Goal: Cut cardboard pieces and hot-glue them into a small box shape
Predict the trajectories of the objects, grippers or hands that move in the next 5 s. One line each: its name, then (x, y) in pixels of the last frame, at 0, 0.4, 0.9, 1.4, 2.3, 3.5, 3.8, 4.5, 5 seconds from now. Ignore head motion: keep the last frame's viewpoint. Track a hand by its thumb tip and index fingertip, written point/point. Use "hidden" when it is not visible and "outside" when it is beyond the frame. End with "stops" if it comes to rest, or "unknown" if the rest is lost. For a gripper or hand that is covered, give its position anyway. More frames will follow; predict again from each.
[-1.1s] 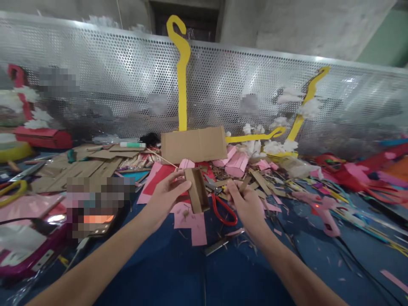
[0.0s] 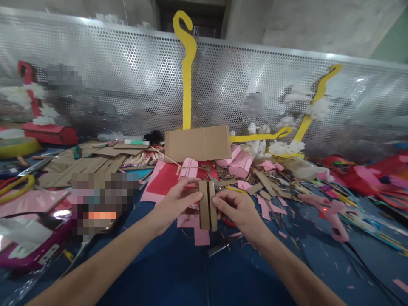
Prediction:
narrow cardboard strip: (213, 206) (212, 208) (213, 208) (213, 208) (212, 208) (207, 212) (207, 207) (209, 204) (209, 204)
left hand: (205, 192)/(202, 184) (206, 194)/(207, 181) (208, 196)/(208, 182) (207, 197)/(209, 183) (207, 196)/(208, 184) (206, 194)/(203, 186) (208, 210)/(210, 193) (207, 205)/(208, 195) (207, 204)/(209, 193)
right hand: (213, 199)/(214, 207) (212, 201)/(213, 208) (212, 200)/(213, 208) (213, 200)/(214, 207) (212, 200)/(213, 208) (208, 208)/(207, 217) (208, 206)/(210, 216) (209, 204)/(215, 215) (209, 204)/(214, 213)

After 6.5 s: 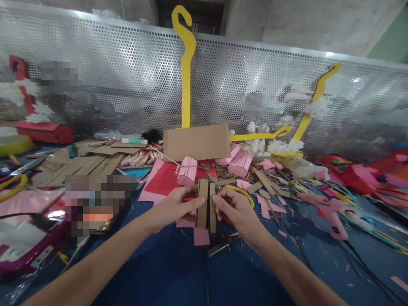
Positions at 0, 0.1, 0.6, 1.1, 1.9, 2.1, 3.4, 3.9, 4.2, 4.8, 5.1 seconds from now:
small open cardboard box: (203, 204) (203, 206) (204, 206) (204, 206) (204, 206) (205, 206) (203, 198) (198, 188) stops
narrow cardboard strip: (212, 207) (212, 208) (212, 209) (213, 208) (211, 209) (212, 209) (218, 202) (215, 217) stops
pink hot glue gun: (328, 208) (328, 208) (328, 208) (328, 208) (328, 208) (328, 208) (328, 208) (328, 208) (328, 208) (334, 199) (326, 199)
left hand: (207, 199)/(209, 191) (209, 200)/(210, 191) (208, 201)/(211, 191) (210, 205)/(210, 189) (208, 205)/(210, 189) (209, 205)/(211, 189) (207, 194)/(205, 188) (200, 182)/(199, 181) stops
right hand: (214, 195)/(219, 206) (214, 196)/(219, 206) (214, 196)/(219, 207) (214, 195)/(218, 205) (213, 199)/(218, 207) (212, 198)/(217, 207) (219, 192)/(226, 195) (225, 204)/(221, 201) (336, 231)/(351, 233) (323, 207)/(337, 219) (318, 209)/(336, 223)

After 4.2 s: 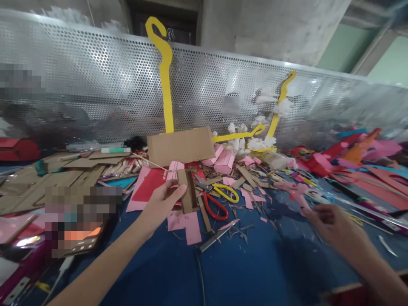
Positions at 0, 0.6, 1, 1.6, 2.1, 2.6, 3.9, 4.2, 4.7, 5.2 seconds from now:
small open cardboard box: (187, 190) (186, 190) (187, 190) (187, 194) (186, 203) (184, 208) (184, 211) stops
pink hot glue gun: (295, 192) (297, 184) (291, 185) (246, 174) (232, 181) (226, 185) stops
left hand: (188, 184)/(187, 183) (187, 184)/(185, 182) (188, 184)/(186, 183) (189, 187)/(188, 186) (189, 191)/(191, 191) (187, 194)/(193, 193) (189, 196)/(194, 196) stops
right hand: (303, 209)/(313, 209) (292, 192)/(303, 200) (289, 194)/(303, 203) (243, 178)/(240, 187) (235, 192)/(230, 200) (232, 197)/(229, 205) (231, 200)/(236, 211) (232, 199)/(235, 206) (232, 199)/(234, 209) (232, 197)/(233, 210)

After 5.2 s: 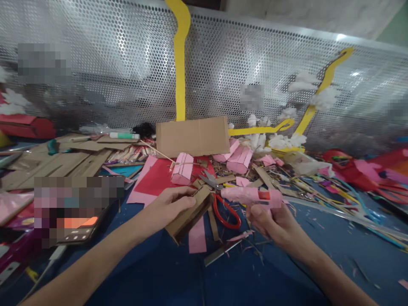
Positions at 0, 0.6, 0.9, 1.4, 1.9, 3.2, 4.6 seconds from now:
small open cardboard box: (189, 214) (205, 215) (205, 218) (205, 217) (205, 215) (205, 217) (203, 213)
left hand: (197, 198)/(202, 198) (205, 202)/(208, 199) (206, 204)/(209, 200) (206, 202)/(210, 197) (205, 202)/(208, 193) (206, 204)/(209, 194) (203, 199)/(207, 189)
right hand: (251, 206)/(250, 220) (253, 205)/(260, 230) (252, 204)/(254, 227) (252, 205)/(255, 228) (251, 205)/(251, 226) (254, 205)/(252, 227) (250, 214)/(261, 240)

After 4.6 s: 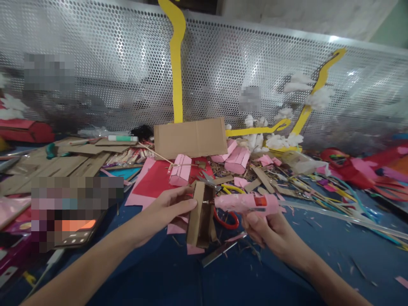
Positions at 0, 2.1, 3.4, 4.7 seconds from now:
small open cardboard box: (201, 214) (198, 207) (197, 206) (189, 186)
pink hot glue gun: (250, 204) (245, 219) hidden (247, 210)
left hand: (200, 200)/(204, 190) (195, 193)/(200, 188) (194, 194)/(200, 188) (186, 178)/(184, 177)
right hand: (247, 214)/(258, 239) (243, 231)/(241, 246) unknown

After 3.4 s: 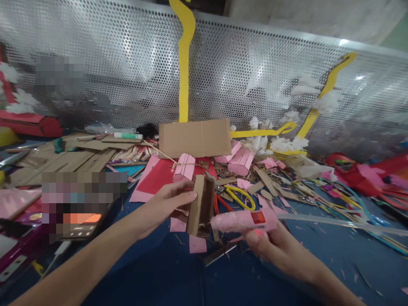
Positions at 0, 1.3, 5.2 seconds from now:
small open cardboard box: (201, 206) (194, 185) (187, 176)
pink hot glue gun: hidden (251, 212) (352, 196)
left hand: (199, 193)/(205, 188) (191, 177)/(189, 176) (185, 174)/(178, 171)

